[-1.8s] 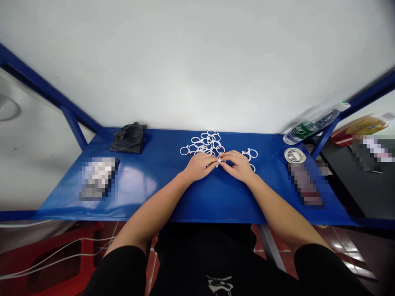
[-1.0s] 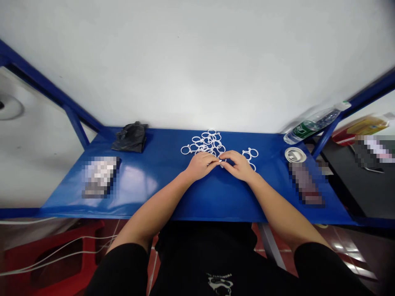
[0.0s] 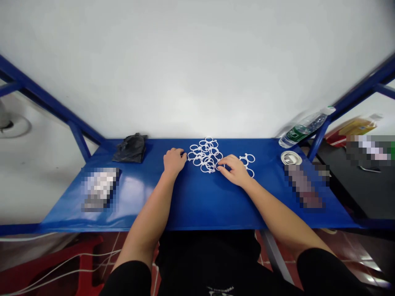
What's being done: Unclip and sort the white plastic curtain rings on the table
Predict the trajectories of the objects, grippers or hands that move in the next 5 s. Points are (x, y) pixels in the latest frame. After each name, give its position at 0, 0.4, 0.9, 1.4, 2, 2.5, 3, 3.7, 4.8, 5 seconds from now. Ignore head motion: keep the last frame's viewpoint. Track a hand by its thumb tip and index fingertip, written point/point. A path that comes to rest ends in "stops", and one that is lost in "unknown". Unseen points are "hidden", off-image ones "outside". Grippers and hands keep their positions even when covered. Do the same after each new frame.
white plastic curtain ring: (183, 155) (183, 154) (215, 168) (216, 168) (224, 159) (240, 161) hidden hidden hidden hidden
white plastic curtain ring: hidden hidden hidden hidden hidden (192, 158) (212, 159) (219, 161) (224, 155) (236, 153)
left hand: (184, 153)/(183, 152) (183, 150)/(183, 152) (217, 166)/(218, 166) (217, 167)/(217, 169) (207, 159)/(205, 157) (191, 158)/(189, 160) (208, 158)/(208, 161) (217, 169)/(219, 165) (215, 167)/(218, 162) (206, 160)/(206, 156)
right hand: (218, 166)/(217, 166) (228, 154)/(227, 156) (217, 167)/(214, 165) (218, 168)/(216, 169) (230, 160)/(229, 161) (243, 156)/(239, 154) (216, 171)/(212, 166) (219, 167)/(214, 167) (224, 161)/(219, 159) (233, 157)/(231, 156)

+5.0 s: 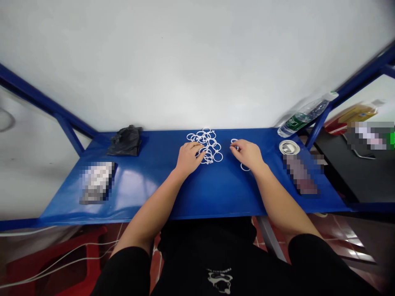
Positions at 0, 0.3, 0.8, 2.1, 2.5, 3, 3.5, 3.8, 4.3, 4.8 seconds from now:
white plastic curtain ring: (217, 147) (217, 147) (218, 153) (215, 160) (213, 159) (218, 151) (237, 163) hidden hidden hidden
white plastic curtain ring: (218, 156) (218, 156) (221, 165) (217, 165) (217, 165) (217, 165) (217, 165) (217, 166) (215, 159) (214, 156)
left hand: (205, 151)/(205, 147) (209, 157)/(209, 150) (207, 154)/(206, 151) (214, 159)/(215, 158) (213, 159)/(214, 159) (213, 157)/(213, 155) (215, 163)/(215, 159) (215, 163)/(216, 161) (216, 161)/(216, 158) (215, 159)/(214, 158)
right hand: (232, 147)/(230, 146) (222, 153)/(219, 148) (219, 161)/(212, 157) (217, 158)/(211, 156) (216, 158)/(212, 158) (223, 152)/(219, 151) (230, 151)/(227, 150) (219, 163)/(217, 160) (217, 159)/(213, 158) (217, 158)/(214, 158)

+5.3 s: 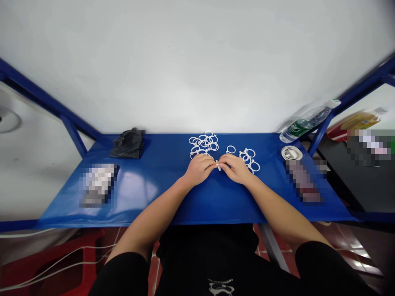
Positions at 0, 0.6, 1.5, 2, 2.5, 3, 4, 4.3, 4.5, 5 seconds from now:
white plastic curtain ring: hidden hidden (194, 151) (203, 152) (218, 158) (217, 163) hidden hidden hidden hidden
left hand: (217, 165)/(217, 165) (216, 162)/(217, 159) (195, 147)/(195, 147) (207, 154)/(206, 150) (216, 163)/(212, 160) (214, 164)/(211, 166) (199, 152)/(198, 152) (201, 154)/(200, 151) (201, 153)/(201, 152) (198, 154)/(200, 154)
right hand: (220, 164)/(217, 166) (225, 159)/(221, 159) (218, 165)/(214, 160) (223, 158)/(222, 154) (218, 164)/(215, 156) (216, 169)/(217, 170) (223, 158)/(222, 149) (224, 159)/(223, 153) (227, 156)/(225, 149) (227, 151)/(226, 148)

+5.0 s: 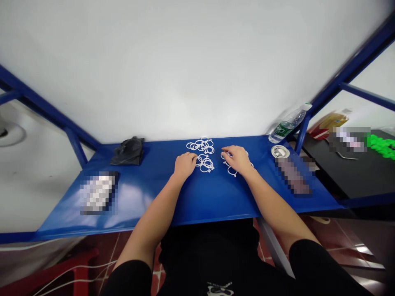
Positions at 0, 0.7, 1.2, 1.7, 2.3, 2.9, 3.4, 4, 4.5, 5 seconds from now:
white plastic curtain ring: (198, 160) (204, 155) (207, 157) (218, 169) (220, 172) (224, 165) stops
white plastic curtain ring: hidden hidden hidden hidden hidden (202, 159) (209, 157) (215, 150) (217, 150) (230, 153)
white plastic curtain ring: hidden hidden hidden hidden hidden hidden (207, 162) (203, 155) stops
left hand: (195, 158)/(197, 158) (204, 156)/(204, 152) (204, 157)/(205, 157) (199, 155)/(200, 155) (207, 162)/(207, 152) (203, 158)/(202, 160) (206, 160)/(210, 157) (204, 158)/(206, 155) stops
right hand: (222, 153)/(221, 150) (208, 156)/(203, 155) (209, 156)/(205, 154) (231, 146)/(227, 145) (222, 167)/(224, 165) (228, 161)/(222, 161) (213, 155)/(209, 154) (221, 148)/(217, 148) (223, 146)/(217, 146) (234, 146)/(230, 145)

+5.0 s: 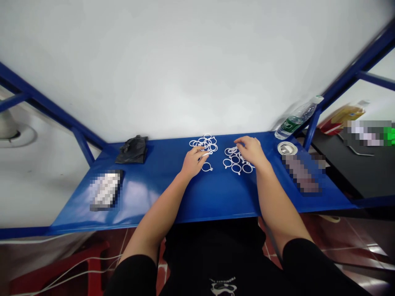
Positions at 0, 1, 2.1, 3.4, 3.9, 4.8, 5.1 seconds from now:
white plastic curtain ring: (206, 153) (211, 156) (224, 146) stops
white plastic curtain ring: (206, 166) (206, 166) (206, 162) (212, 159) (228, 154) hidden hidden
white plastic curtain ring: hidden hidden hidden hidden (197, 156) (206, 160) (211, 164)
left hand: (207, 155)/(209, 153) (212, 161)/(213, 158) (211, 162)/(212, 161) (209, 157)/(212, 155) (199, 153)/(193, 147) (205, 154)/(205, 153) (211, 159)/(211, 158)
right hand: (238, 143)/(233, 143) (215, 155)/(212, 157) (216, 158)/(214, 153) (212, 157)/(212, 158) (226, 146)/(229, 149) (214, 156)/(211, 152) (215, 157)/(211, 159)

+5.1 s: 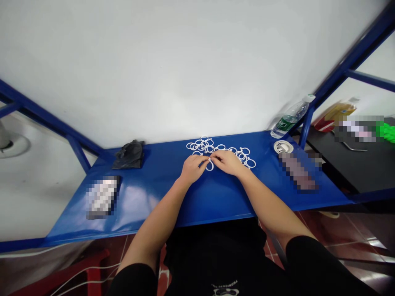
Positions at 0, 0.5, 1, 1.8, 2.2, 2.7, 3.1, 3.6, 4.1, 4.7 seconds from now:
white plastic curtain ring: (209, 165) (211, 165) (223, 155) hidden hidden hidden hidden hidden hidden hidden
white plastic curtain ring: hidden hidden (196, 156) (206, 157) (210, 162) (214, 169) stops
white plastic curtain ring: hidden hidden hidden hidden hidden (214, 158) (213, 159) (213, 156) (212, 153) (209, 150)
left hand: (209, 160)/(209, 159) (209, 160)/(207, 159) (198, 158)/(197, 155) (208, 161)/(209, 158) (212, 165)/(213, 155) (213, 167)/(213, 163) (211, 165)/(211, 160) (215, 172)/(213, 158) (214, 168)/(212, 158) (205, 157)/(205, 152)
right hand: (212, 158)/(209, 160) (211, 159)/(211, 161) (222, 149)/(220, 150) (211, 155)/(209, 156) (212, 159)/(210, 161) (218, 153)/(215, 146) (214, 156)/(212, 148) (212, 157)/(209, 150) (214, 156)/(213, 157) (211, 156)/(208, 157)

